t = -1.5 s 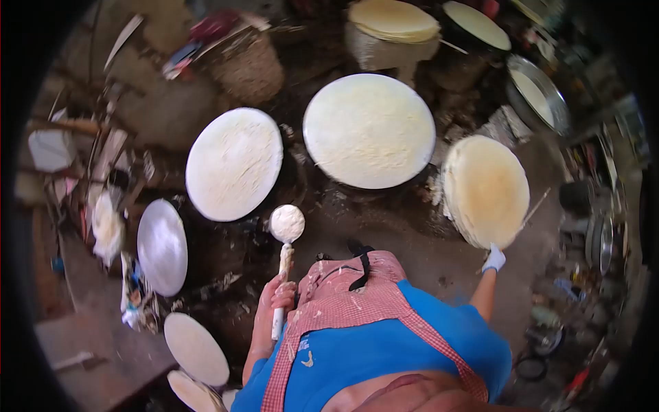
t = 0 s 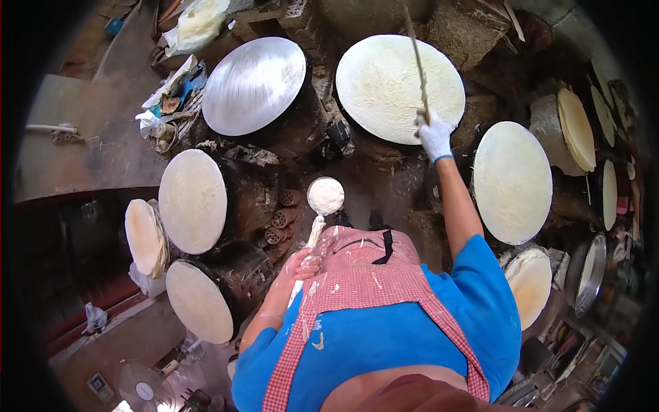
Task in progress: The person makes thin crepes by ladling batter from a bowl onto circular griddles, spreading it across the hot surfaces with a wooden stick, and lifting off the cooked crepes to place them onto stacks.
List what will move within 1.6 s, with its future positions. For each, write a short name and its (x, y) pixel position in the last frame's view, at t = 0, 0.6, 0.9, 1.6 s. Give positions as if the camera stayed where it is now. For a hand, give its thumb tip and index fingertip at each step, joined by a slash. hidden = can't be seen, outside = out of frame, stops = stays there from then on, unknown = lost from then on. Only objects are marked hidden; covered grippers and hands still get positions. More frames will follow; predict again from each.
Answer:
metal ladle with batter-covered handle: (315, 229) (299, 226) (306, 228) (316, 228)
long flat wooden stick: (419, 65) (361, 62) (331, 121) (347, 126)
left hand: (310, 246)/(316, 251) (295, 241)/(301, 246) (301, 242)/(306, 250) (312, 242)/(313, 254)
right hand: (417, 118)/(415, 115) (390, 121)/(391, 114) (384, 134)/(384, 130) (392, 133)/(394, 123)

